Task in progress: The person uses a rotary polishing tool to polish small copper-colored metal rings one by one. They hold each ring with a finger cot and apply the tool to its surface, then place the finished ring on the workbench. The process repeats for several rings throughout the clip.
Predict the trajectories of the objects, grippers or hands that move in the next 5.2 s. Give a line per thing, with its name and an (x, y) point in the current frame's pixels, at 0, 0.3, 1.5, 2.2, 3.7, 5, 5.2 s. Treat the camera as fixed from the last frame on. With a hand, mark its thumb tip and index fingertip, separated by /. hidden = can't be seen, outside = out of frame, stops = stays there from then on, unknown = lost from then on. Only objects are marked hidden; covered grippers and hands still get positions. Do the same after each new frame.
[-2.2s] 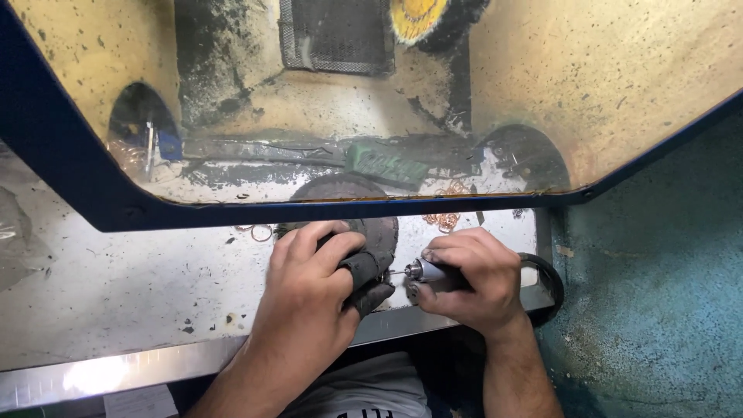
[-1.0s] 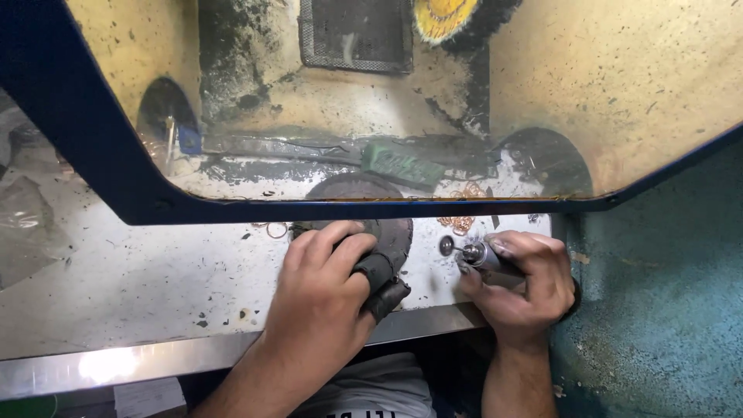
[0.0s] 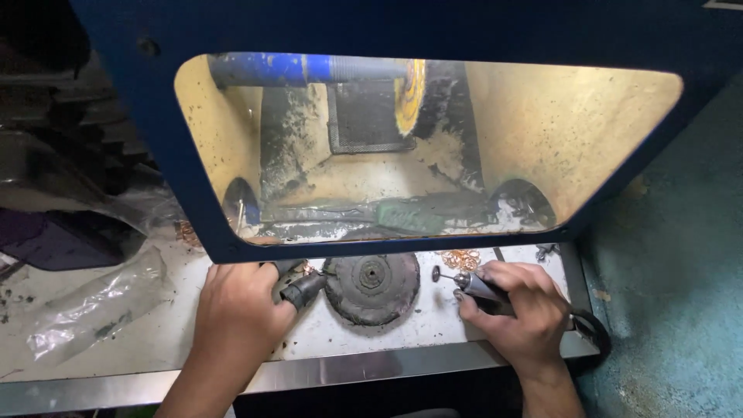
handheld rotary polishing tool: (483, 289) (511, 281) (449, 285) (457, 287) (455, 295) (428, 286) (428, 285)
small copper ring: hidden hidden hidden hidden (409, 320) (393, 322) (393, 322)
left hand: (276, 298)/(263, 306) (291, 306)/(265, 279) (323, 343)/(311, 295) (364, 350)/(386, 311) (368, 340)/(364, 335) (379, 336)/(366, 328) (392, 340)/(374, 314)
right hand: (464, 288)/(486, 276) (487, 281)/(520, 267) (441, 306)/(434, 264) (437, 299)/(445, 259) (418, 321)/(447, 271) (400, 319)/(418, 268) (401, 318)/(418, 268)

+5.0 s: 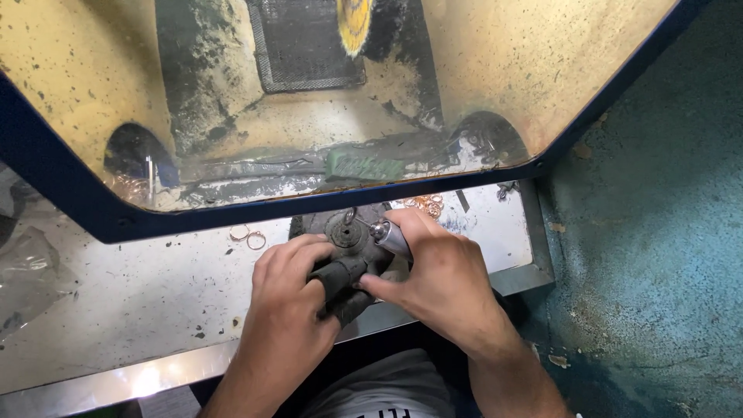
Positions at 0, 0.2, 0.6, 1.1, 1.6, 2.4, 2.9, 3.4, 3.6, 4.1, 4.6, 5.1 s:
handheld rotary polishing tool: (394, 240) (393, 239) (402, 236) (409, 246) (440, 207) (438, 270) (415, 274) stops
left hand: (344, 300)/(328, 294) (358, 302)/(336, 278) (350, 303)/(332, 293) (331, 310)/(344, 278) (355, 298)/(343, 286) (350, 301)/(343, 290) (336, 307)/(337, 298) (340, 304)/(345, 288) (343, 302)/(343, 289) (330, 309)/(339, 295) (332, 308)/(344, 290) (339, 309)/(340, 294)
right hand: (366, 280)/(380, 222) (366, 279)/(381, 222) (368, 280)/(394, 219) (363, 286)/(405, 218) (422, 208)/(456, 212) (419, 276)/(438, 252) (393, 288)/(408, 259) stops

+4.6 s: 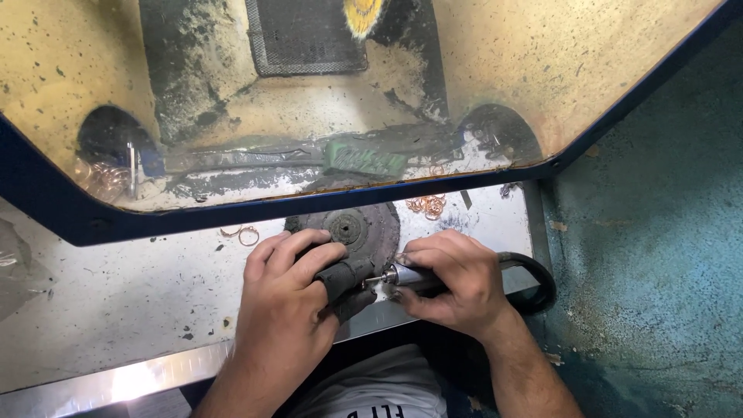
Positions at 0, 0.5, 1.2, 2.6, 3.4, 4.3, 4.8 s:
handheld rotary polishing tool: (414, 274) (413, 275) (414, 276) (413, 274) (463, 249) stops
small copper ring: (365, 284) (365, 285) (364, 286) (365, 284) hidden hidden (325, 274)
left hand: (328, 309)/(341, 290) (336, 309)/(337, 295) (333, 306)/(335, 297) (328, 305)/(330, 300) (328, 309)/(329, 309) (328, 309)/(328, 306) (292, 312)/(289, 281)
right hand: (392, 292)/(408, 260) (390, 289)/(405, 260) (390, 291)/(407, 261) (392, 289)/(407, 260) (444, 257)/(474, 240) stops

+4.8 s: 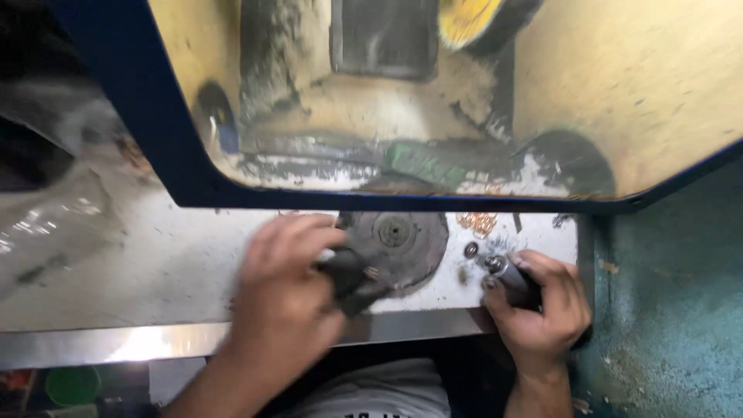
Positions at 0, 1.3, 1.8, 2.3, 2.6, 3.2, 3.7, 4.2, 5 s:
handheld rotary polishing tool: (512, 278) (553, 214) (531, 194) (529, 193) (531, 192) (545, 182) (503, 242) (458, 260) (500, 259)
small copper ring: (371, 273) (307, 219) stops
left hand: (334, 304)/(337, 273) (304, 283)/(289, 237) (306, 284)/(291, 247) (306, 281)/(289, 244) (306, 282)/(289, 243) (296, 290)/(292, 245) (292, 292)/(290, 245) (395, 315)/(398, 285) (380, 312)/(375, 304)
right hand: (489, 279)/(517, 265) (533, 212)/(550, 185) (520, 202)/(529, 168) (514, 202)/(524, 168) (511, 201)/(520, 165) (518, 194)/(533, 162) (480, 261)/(486, 233) (430, 284)/(441, 232) (474, 262)/(499, 239)

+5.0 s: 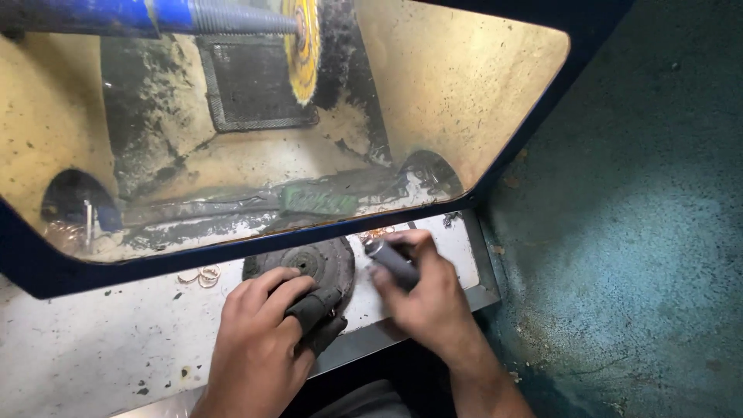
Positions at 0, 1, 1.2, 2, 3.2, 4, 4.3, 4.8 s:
handheld rotary polishing tool: (394, 264) (397, 245) (394, 283) (377, 296) stops
left hand: (305, 342)/(298, 335) (308, 339)/(299, 332) (304, 344)/(299, 334) (311, 326)/(309, 318) (306, 336)/(318, 309) (309, 334)/(313, 309) (308, 331)/(316, 305) (317, 325)/(310, 319)
right hand: (371, 272)/(390, 247) (381, 260)/(395, 226) (379, 292)/(396, 262) (355, 307)/(366, 277) (356, 305)/(366, 279) (351, 308)/(362, 279) (352, 309)/(362, 279) (358, 306)/(365, 277)

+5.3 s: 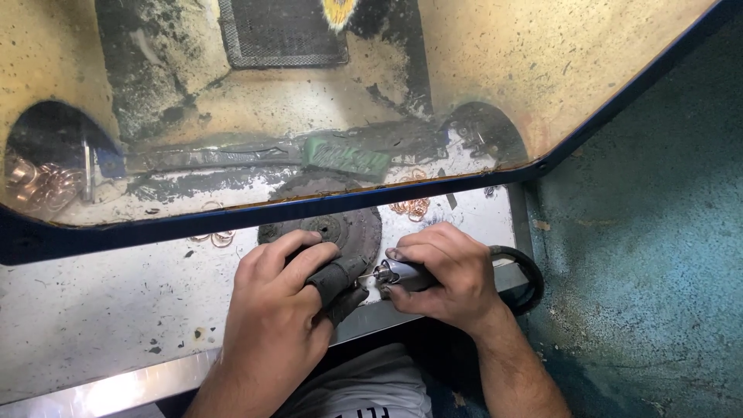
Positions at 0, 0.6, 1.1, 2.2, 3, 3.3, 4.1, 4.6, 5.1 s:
handheld rotary polishing tool: (407, 275) (405, 276) (453, 250) (458, 255) (493, 207) (473, 172) (434, 245) (383, 250) (412, 251)
small copper ring: (358, 282) (356, 283) hidden (264, 252) (218, 239) stops
small copper ring: hidden hidden hidden hidden hidden hidden (405, 253) (354, 278) (358, 280)
left hand: (320, 314)/(331, 292) (344, 293)/(336, 286) (329, 303)/(322, 307) (238, 293)/(226, 246) (308, 322)/(303, 272) (301, 323)/(295, 269) (300, 324)/(294, 280) (326, 335)/(308, 293) (349, 296)/(334, 276)
right hand: (385, 281)/(397, 250) (381, 284)/(393, 253) (423, 265)/(459, 235) (435, 257)/(456, 236) (467, 212)/(492, 182) (456, 172)/(461, 140) (416, 258)/(409, 223) (361, 269)/(367, 222) (368, 277)/(393, 231)

